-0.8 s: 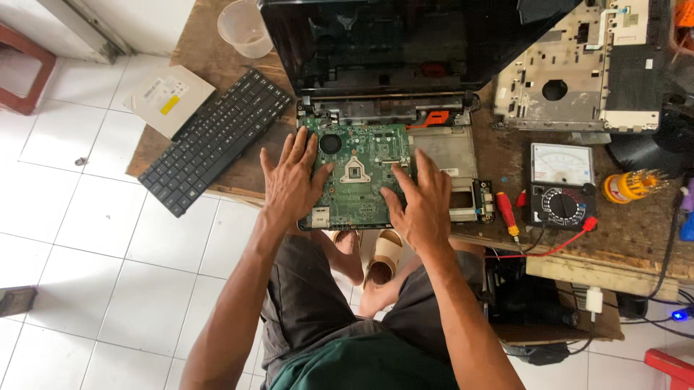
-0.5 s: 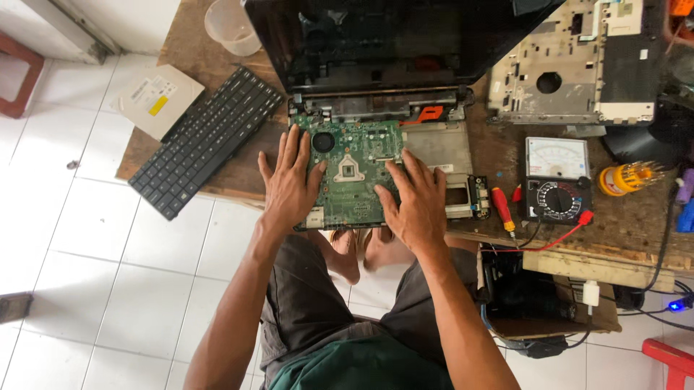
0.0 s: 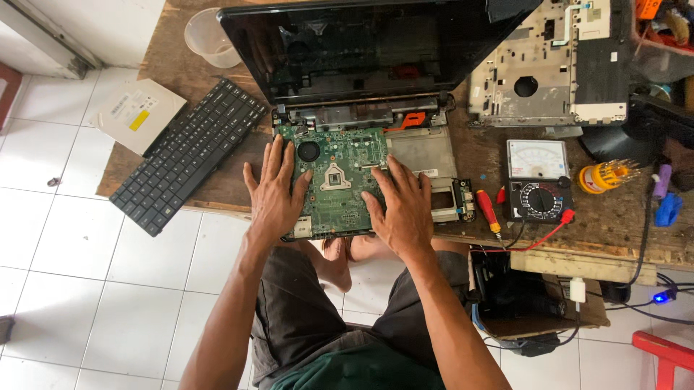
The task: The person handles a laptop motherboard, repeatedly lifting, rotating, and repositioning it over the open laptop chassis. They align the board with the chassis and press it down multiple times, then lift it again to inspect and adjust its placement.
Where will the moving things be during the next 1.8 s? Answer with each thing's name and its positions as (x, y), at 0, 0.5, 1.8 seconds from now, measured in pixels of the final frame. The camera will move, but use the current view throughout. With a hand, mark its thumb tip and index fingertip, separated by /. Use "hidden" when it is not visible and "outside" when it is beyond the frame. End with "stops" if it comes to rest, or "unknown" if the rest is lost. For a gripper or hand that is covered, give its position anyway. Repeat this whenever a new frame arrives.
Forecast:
left hand: (310, 173)/(292, 144) (309, 174)/(293, 139) (300, 141)/(299, 129)

